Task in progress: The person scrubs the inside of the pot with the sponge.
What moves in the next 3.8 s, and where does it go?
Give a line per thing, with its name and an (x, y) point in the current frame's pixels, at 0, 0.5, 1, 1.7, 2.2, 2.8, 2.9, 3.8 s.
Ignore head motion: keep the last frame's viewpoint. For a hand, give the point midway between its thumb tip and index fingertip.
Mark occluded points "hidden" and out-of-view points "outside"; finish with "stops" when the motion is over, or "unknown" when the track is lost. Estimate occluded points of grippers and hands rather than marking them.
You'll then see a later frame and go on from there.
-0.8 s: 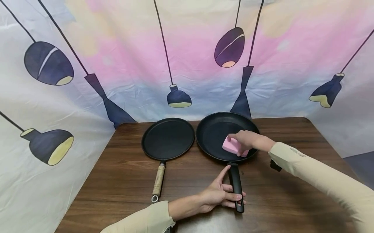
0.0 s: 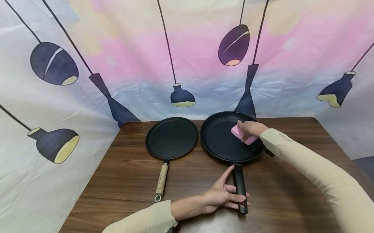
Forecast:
pink sponge: (243, 133) (227, 150) (220, 129) (243, 136) (241, 144) (251, 134) (254, 131) (283, 138)
right hand: (236, 132) (219, 149) (217, 134) (237, 138) (236, 146) (247, 135) (251, 132) (279, 135)

